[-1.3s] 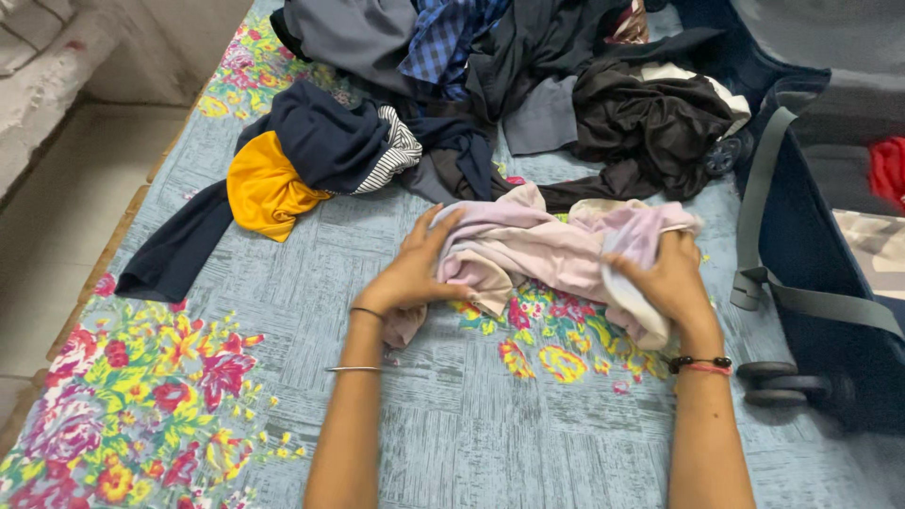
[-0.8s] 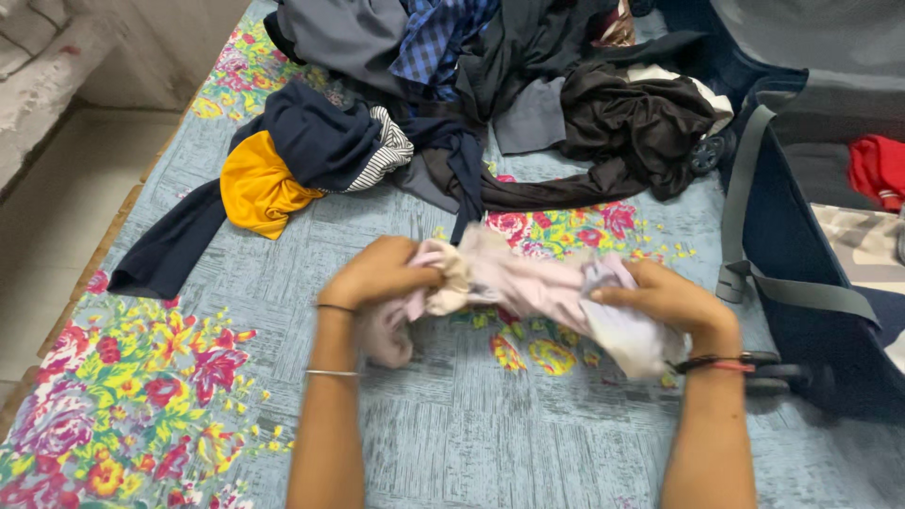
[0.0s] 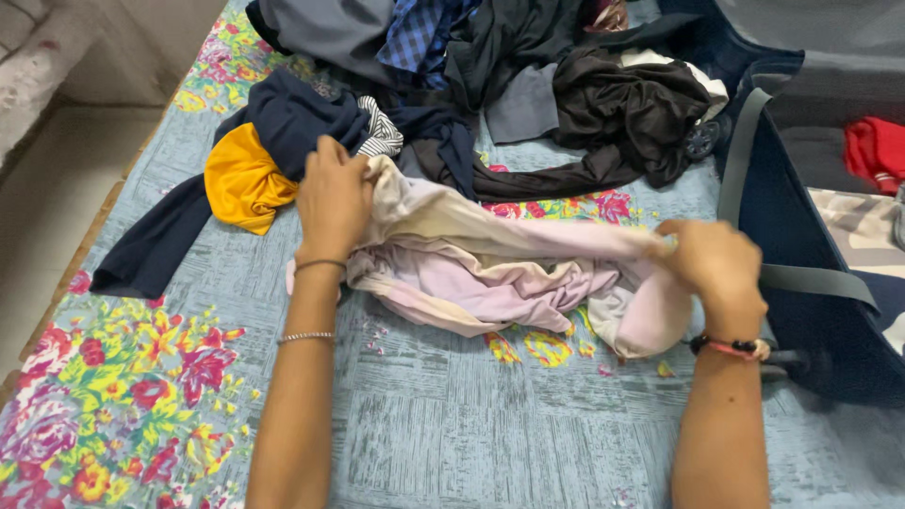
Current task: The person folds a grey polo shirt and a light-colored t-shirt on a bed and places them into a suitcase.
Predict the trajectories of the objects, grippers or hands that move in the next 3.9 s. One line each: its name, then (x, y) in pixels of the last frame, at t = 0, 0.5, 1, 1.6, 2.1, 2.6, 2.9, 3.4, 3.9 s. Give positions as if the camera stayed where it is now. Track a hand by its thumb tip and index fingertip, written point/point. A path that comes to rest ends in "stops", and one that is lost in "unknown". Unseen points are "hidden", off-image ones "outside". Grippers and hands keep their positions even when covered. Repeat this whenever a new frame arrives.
pastel pink tie-dye t-shirt: (502, 269) (498, 231) (484, 221) (484, 194) (491, 201) (514, 231) (506, 236) (513, 313) (480, 284)
left hand: (368, 179)/(368, 170) (427, 188)/(419, 134) (416, 323)/(430, 288) (380, 224)/(369, 203) (393, 234)/(378, 230) (437, 253)/(427, 239) (433, 240)/(421, 243) (383, 247)/(382, 270) (333, 201)/(321, 192)
right hand: (655, 248)/(660, 236) (606, 194)/(623, 150) (574, 287)/(572, 233) (590, 227)/(621, 174) (598, 220)/(609, 203) (610, 239)/(617, 192) (584, 248)/(588, 196) (636, 287)/(619, 273) (594, 248)/(594, 220)

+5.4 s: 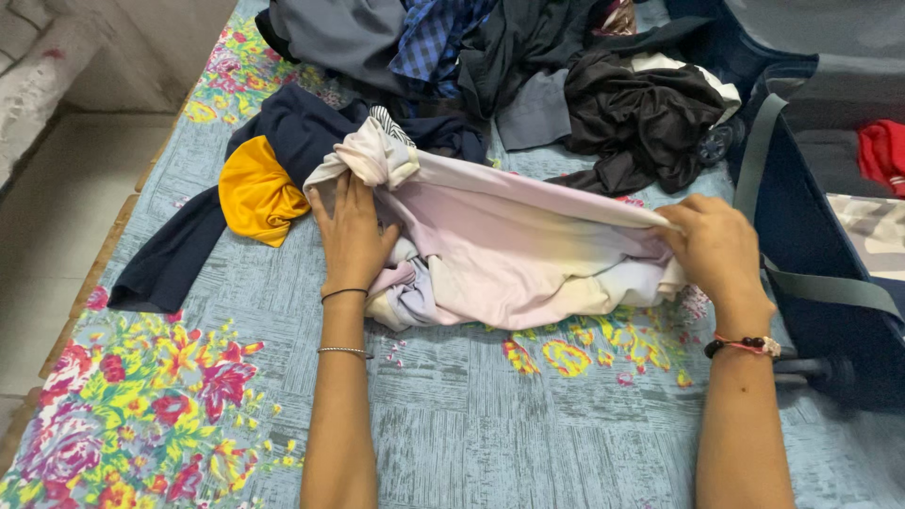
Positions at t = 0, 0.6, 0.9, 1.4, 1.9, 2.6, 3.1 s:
pastel pink tie-dye t-shirt: (512, 247) (519, 243) (501, 206) (489, 210) (487, 191) (513, 201) (511, 216)
left hand: (399, 229)/(362, 167) (369, 204)/(344, 152) (391, 167)/(348, 103) (433, 275)/(428, 244) (399, 226)/(396, 229) (399, 245)/(399, 227) (429, 264)/(414, 245)
right hand: (657, 228)/(663, 216) (693, 195)/(694, 169) (640, 164)/(680, 100) (635, 218)/(652, 194) (625, 221)/(622, 177) (734, 219)/(739, 216) (587, 307)/(602, 283)

